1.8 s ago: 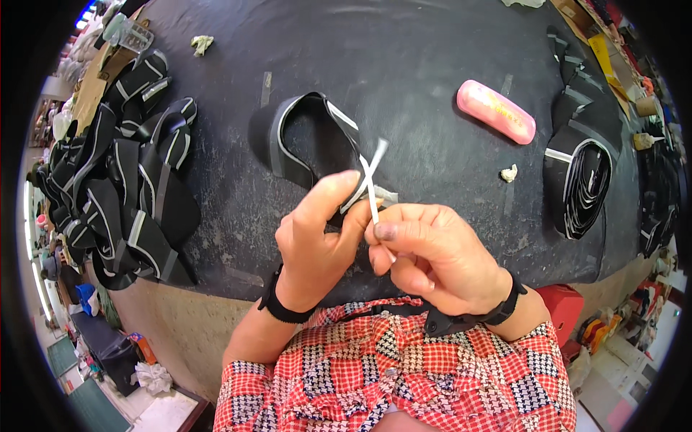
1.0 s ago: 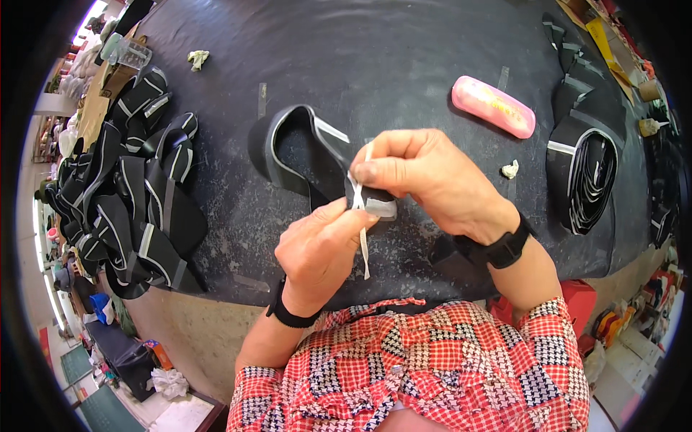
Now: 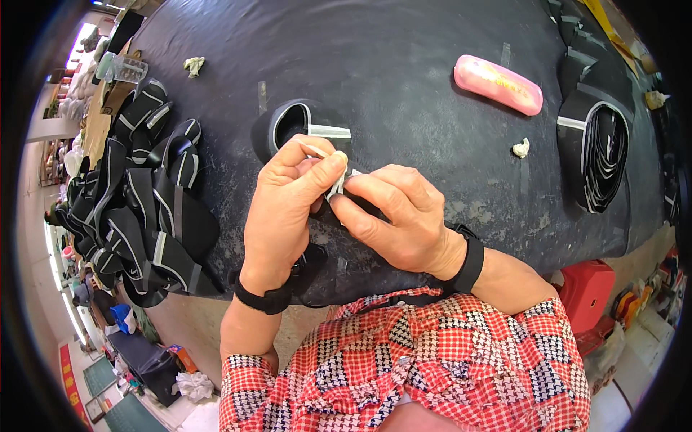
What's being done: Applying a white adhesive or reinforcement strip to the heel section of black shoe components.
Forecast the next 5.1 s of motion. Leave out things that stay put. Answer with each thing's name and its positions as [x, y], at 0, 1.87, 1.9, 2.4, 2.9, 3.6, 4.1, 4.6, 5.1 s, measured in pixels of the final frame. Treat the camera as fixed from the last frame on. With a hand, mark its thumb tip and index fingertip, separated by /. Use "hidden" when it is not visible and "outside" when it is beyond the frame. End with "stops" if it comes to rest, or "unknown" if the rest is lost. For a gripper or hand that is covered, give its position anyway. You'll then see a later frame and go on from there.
black shoe upper with white trim: [305, 132] [302, 165] [301, 166] [312, 172] [309, 174] [449, 232] [606, 214] [603, 208] [599, 188]
left hand: [338, 156]/[333, 159] [323, 227]/[270, 182] [323, 229]/[270, 185] [315, 243]/[257, 208] [291, 237]/[279, 201] [410, 352]/[398, 323] [612, 259]/[619, 145] [598, 256]/[615, 200] [542, 235]/[570, 236]
right hand: [354, 213]/[347, 198] [339, 188]/[343, 192] [337, 187]/[342, 192] [353, 128]/[366, 123] [342, 169]/[331, 174] [499, 174]/[473, 154] [623, 172]/[620, 160] [618, 141]/[611, 133] [613, 216]/[608, 193]

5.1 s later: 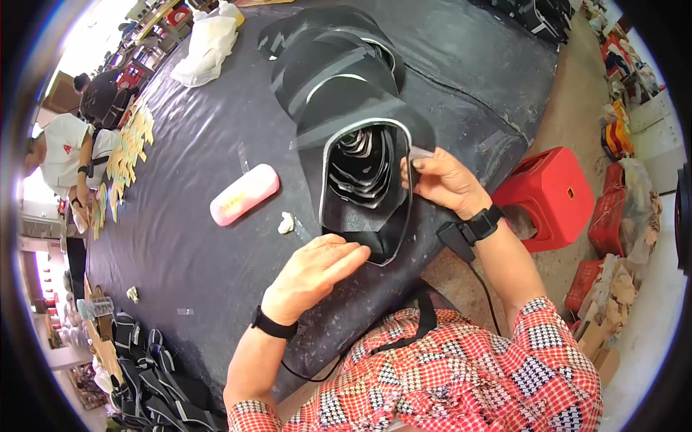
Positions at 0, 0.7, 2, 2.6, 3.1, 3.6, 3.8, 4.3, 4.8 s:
black shoe upper with white trim: [368, 167] [347, 132] stops
black shoe upper with white trim: hidden hidden hidden [158, 337] [155, 354] [123, 388] [226, 314] [248, 276] [231, 303]
black shoe upper with white trim: hidden hidden hidden [185, 347] [172, 353] stops
bunch of black shoe uppers: [173, 391] [173, 391] [169, 395] [182, 349] [169, 345] [165, 340] stops
left hand: [344, 270]/[366, 248] [286, 304]/[273, 281] [210, 407]/[186, 411] [217, 342]/[187, 331] [183, 391]/[170, 374] [123, 395]/[116, 370] [205, 296]/[219, 304] [291, 321]/[274, 306] [275, 351]/[264, 333]
right hand: [421, 162]/[404, 145] [451, 103]/[454, 91] [186, 391]/[185, 387] [190, 287]/[192, 279] [248, 354]/[246, 350] [235, 369]/[218, 339] [244, 338]/[233, 316] [251, 256]/[247, 256] [242, 296]/[240, 303]

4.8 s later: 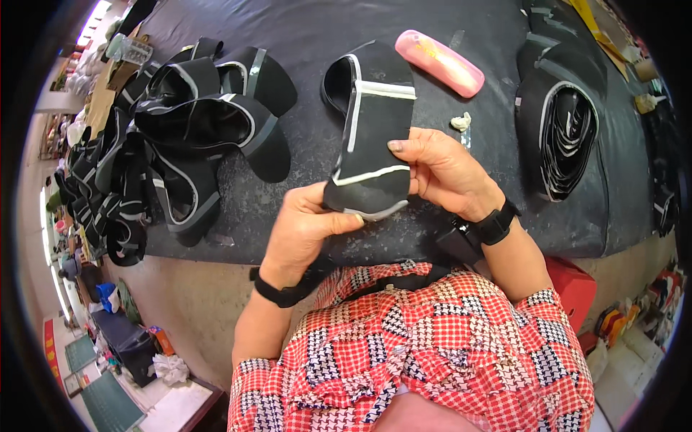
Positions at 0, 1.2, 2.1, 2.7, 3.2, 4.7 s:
black shoe upper with white trim: [370, 135] [354, 143] [355, 143] [343, 161] [329, 178] [326, 198]
left hand: [360, 221]/[364, 194] [258, 180]/[263, 177] [329, 138]/[342, 114] [343, 170]/[352, 131] [326, 204]/[338, 165] [353, 255]/[355, 223]
right hand: [402, 142]/[383, 145] [383, 163]/[383, 171] [447, 132]/[456, 121] [386, 182]/[386, 171] [378, 213]/[374, 195] [372, 262]/[382, 256]

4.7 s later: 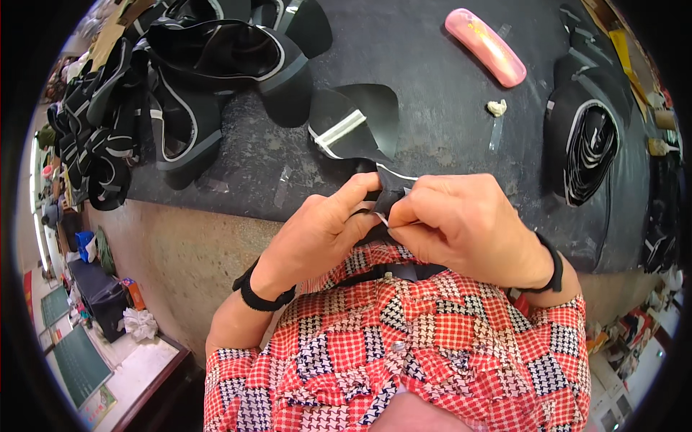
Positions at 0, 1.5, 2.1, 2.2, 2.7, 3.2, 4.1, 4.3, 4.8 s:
black shoe upper with white trim: [359, 146] [342, 149] [344, 156] [346, 153] [351, 159] [352, 144] [354, 127] [351, 131] [352, 132]
left hand: [375, 217]/[383, 181] [345, 230]/[348, 196] [356, 228]/[358, 211] [354, 228]/[356, 216] [329, 203]/[337, 203] [338, 198]/[321, 152] [345, 188]/[346, 169] [333, 192]/[341, 181] [361, 214]/[365, 201]
right hand: [406, 226]/[420, 221] [377, 190]/[385, 187] [367, 191]/[371, 191] [371, 196]/[375, 195] [382, 176]/[382, 134] [381, 184]/[392, 166] [352, 217]/[349, 187] [386, 191]/[378, 160] [354, 142]/[353, 150]

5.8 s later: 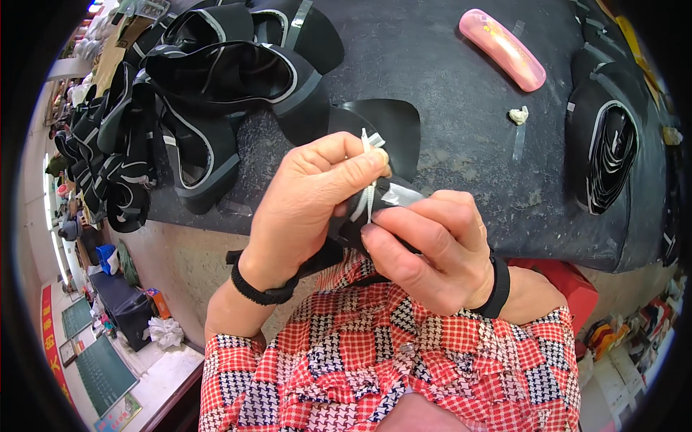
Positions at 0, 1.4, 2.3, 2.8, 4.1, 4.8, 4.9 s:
black shoe upper with white trim: [384, 162] [384, 143] [393, 138] [374, 157] [340, 169] [349, 175] [348, 177]
left hand: [373, 156]/[374, 173] [418, 163]/[421, 167] [408, 160]/[407, 166] [392, 208]/[383, 205] [336, 247]/[308, 180] [346, 251]/[328, 192] [349, 252]/[331, 194]
right hand: [389, 251]/[380, 233] [427, 219]/[431, 228] [398, 221]/[401, 244] [391, 198]/[391, 195] [345, 209]/[345, 203] [362, 241]/[361, 235] [364, 243]/[363, 236]

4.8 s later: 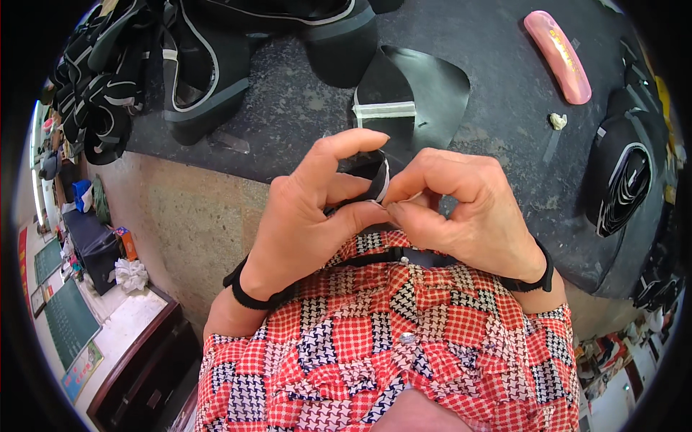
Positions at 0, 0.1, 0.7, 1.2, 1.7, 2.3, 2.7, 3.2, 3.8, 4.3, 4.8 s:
black shoe upper with white trim: [400, 124] [401, 127] [413, 120] [403, 107] [415, 122] [377, 137] [388, 107] [501, 180] [624, 212] [623, 183] [623, 183]
black shoe upper with white trim: [297, 16] [297, 16] [297, 16] [297, 16] [297, 16] [297, 16] [297, 16] [297, 16] [297, 16] [297, 16] outside
left hand: [369, 212]/[365, 139] [380, 214]/[372, 141] [368, 210]/[358, 145] [355, 206]/[328, 130] [336, 223]/[323, 136] [352, 146]/[339, 103] [322, 39]/[385, 23] [422, 229]/[472, 113] [566, 209]/[583, 229] [432, 208]/[460, 168] [230, 53]/outside
right hand: [403, 206]/[402, 197] [404, 207]/[403, 199] [401, 175]/[400, 177] [380, 162]/[379, 165] [367, 190]/[351, 157] [416, 77]/[405, 66] [492, 117]/[471, 132] [523, 112]/[502, 93] [604, 233]/[604, 223] [511, 283]/[513, 272] [348, 3]/outside

